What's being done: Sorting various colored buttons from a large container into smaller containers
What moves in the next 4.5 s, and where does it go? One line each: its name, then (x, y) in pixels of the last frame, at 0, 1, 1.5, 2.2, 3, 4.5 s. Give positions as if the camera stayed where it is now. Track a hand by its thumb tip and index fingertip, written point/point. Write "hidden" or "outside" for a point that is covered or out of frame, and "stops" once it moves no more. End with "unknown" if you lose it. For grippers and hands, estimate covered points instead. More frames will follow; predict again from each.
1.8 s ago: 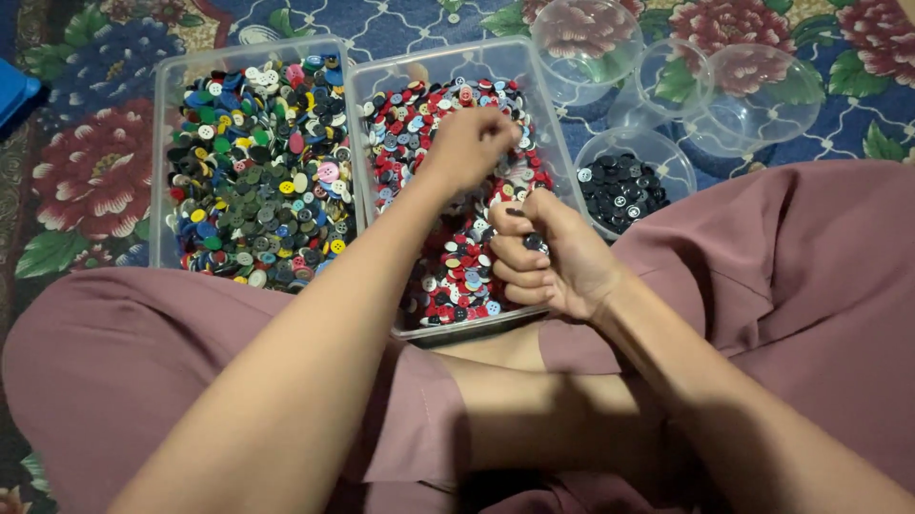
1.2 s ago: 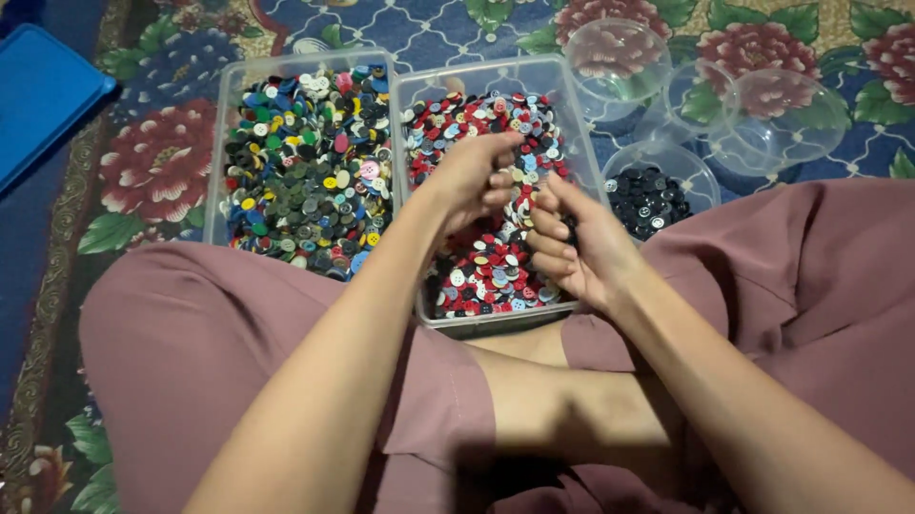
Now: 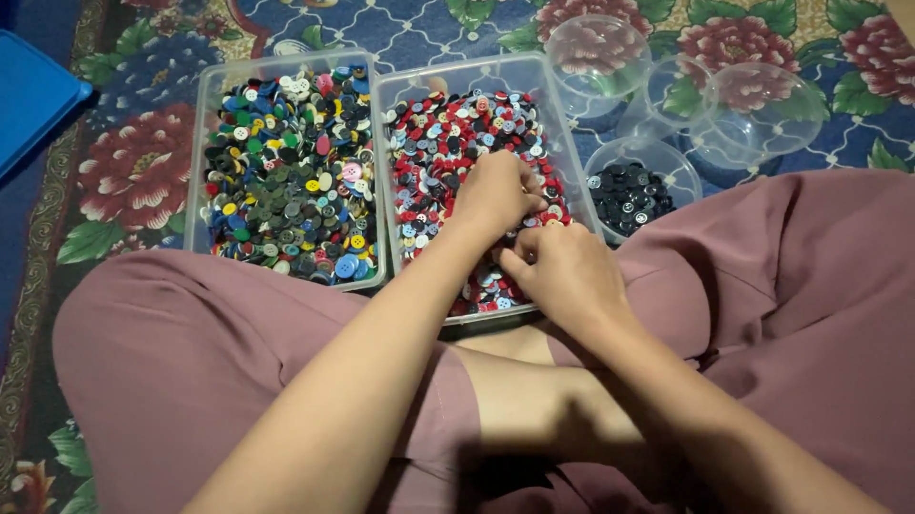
black button: hidden hidden (549, 189) (586, 175) (579, 191) hidden
left hand: (538, 204)/(539, 199) (551, 182)/(554, 175) (545, 188)/(552, 186) (540, 180)/(538, 181) (534, 189)/(534, 200) (631, 165)/(627, 147)
right hand: (505, 257)/(524, 273) (549, 214)/(547, 214) (552, 208)/(554, 206) (591, 173)/(620, 203) (590, 186)/(619, 207) (685, 173)/(698, 135)

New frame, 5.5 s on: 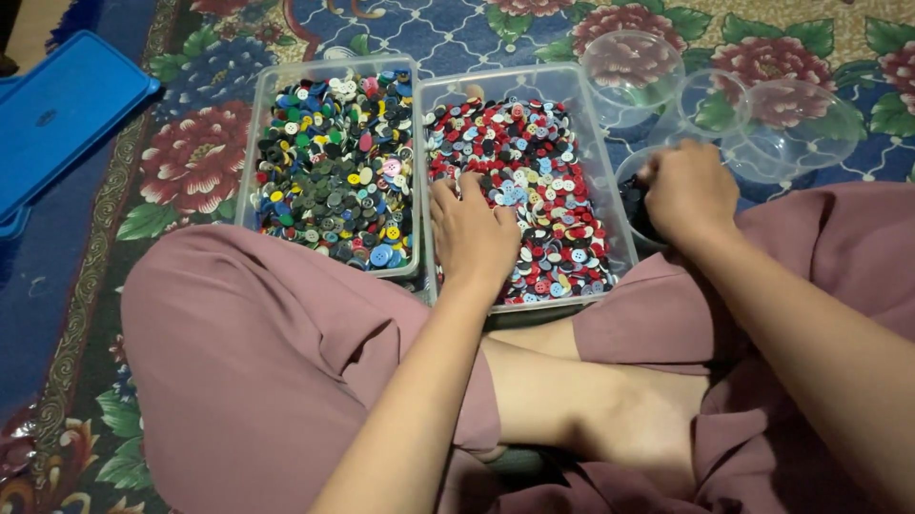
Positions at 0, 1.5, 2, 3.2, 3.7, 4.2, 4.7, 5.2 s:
left hand: (498, 213)/(480, 185) (485, 193)/(488, 170) (537, 226)/(538, 209) (536, 213)/(531, 204) (517, 176)/(511, 182) (520, 172)/(529, 184) (533, 195)/(525, 184) (540, 176)/(534, 185)
right hand: (650, 176)/(653, 184) (575, 216)/(564, 178) (554, 221)/(558, 213) (550, 193)/(560, 216) (567, 180)/(565, 185) (553, 194)/(559, 189) (567, 177)/(559, 185) (579, 167)/(581, 188)

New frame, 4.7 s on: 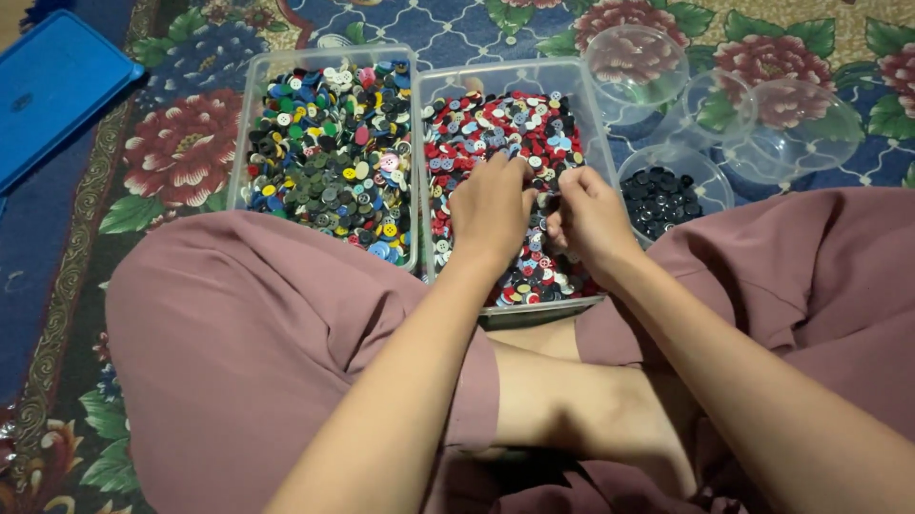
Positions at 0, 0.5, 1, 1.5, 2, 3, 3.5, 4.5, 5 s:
black button: hidden (575, 172) (611, 173) hidden hidden hidden hidden hidden hidden
left hand: (531, 194)/(524, 182) (539, 175)/(533, 183) (511, 163)/(529, 179) (464, 148)/(495, 141) (491, 177)/(486, 138) (473, 152)/(501, 138) (501, 202)/(493, 187) (495, 173)/(497, 173) (473, 153)/(490, 141)
right hand: (567, 175)/(558, 184) (580, 166)/(581, 188) (616, 160)/(619, 187) (558, 170)/(544, 185) (525, 217)/(526, 198) (517, 213)/(512, 196) (572, 162)/(564, 189) (564, 171)/(560, 182) (562, 165)/(547, 168)

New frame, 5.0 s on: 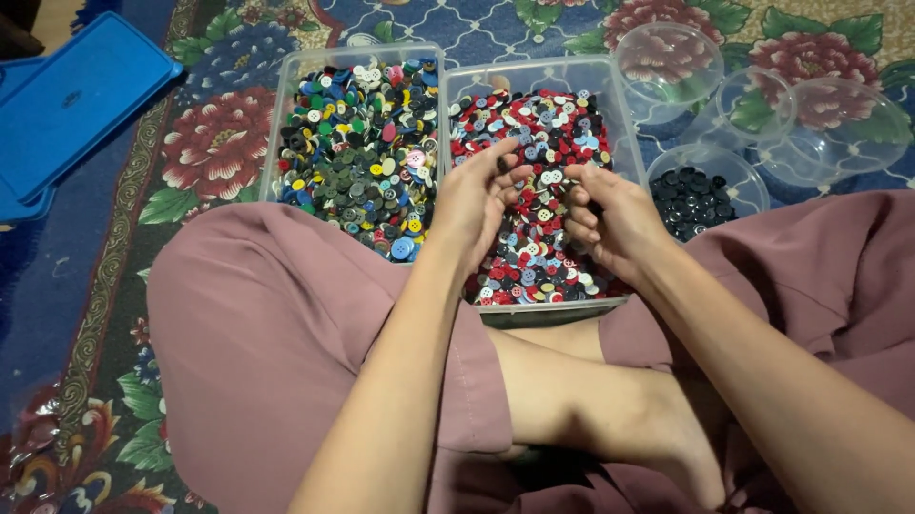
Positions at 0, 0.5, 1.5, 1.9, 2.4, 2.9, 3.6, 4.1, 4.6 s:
left hand: (495, 153)/(512, 140) (497, 162)/(502, 167) (496, 207)/(498, 203) (490, 155)/(501, 175) (474, 155)/(471, 175) (479, 202)/(472, 190) (468, 209)/(455, 198) (455, 212)/(456, 199) (498, 195)/(498, 189)
right hand: (586, 166)/(570, 168) (530, 247)/(523, 225) (593, 173)/(592, 186) (576, 168)/(560, 195) (498, 255)/(493, 240) (496, 197)/(493, 179) (482, 210)/(485, 196) (489, 202)/(487, 196) (569, 183)/(585, 207)

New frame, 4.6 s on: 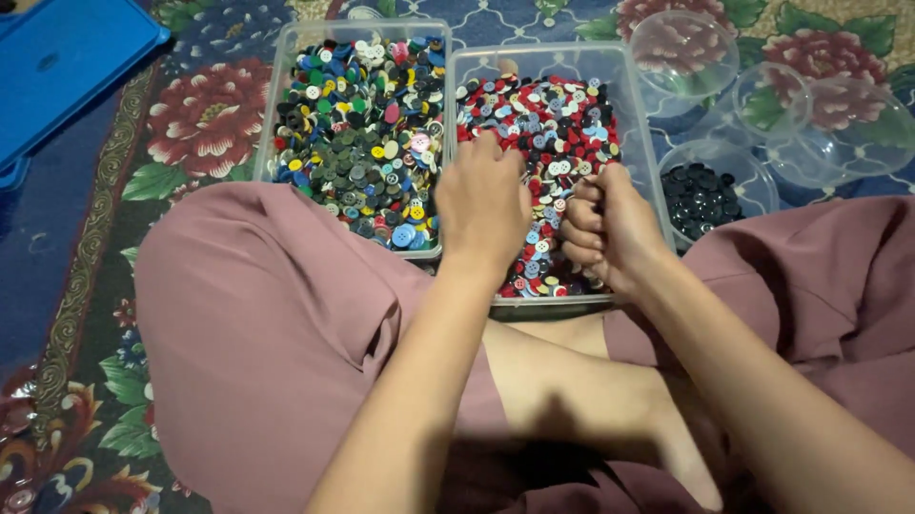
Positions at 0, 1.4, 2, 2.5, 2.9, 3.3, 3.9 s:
left hand: (511, 183)/(512, 177) (527, 179)/(527, 179) (543, 188)/(545, 184) (611, 184)/(614, 175) (624, 145)/(611, 161) (561, 166)/(570, 176) (579, 204)/(556, 234)
right hand: (589, 174)/(604, 199) (607, 206)/(625, 202) (611, 219)/(611, 222) (659, 195)/(639, 225) (645, 184)/(625, 195) (645, 160)/(622, 182) (598, 189)/(591, 199)

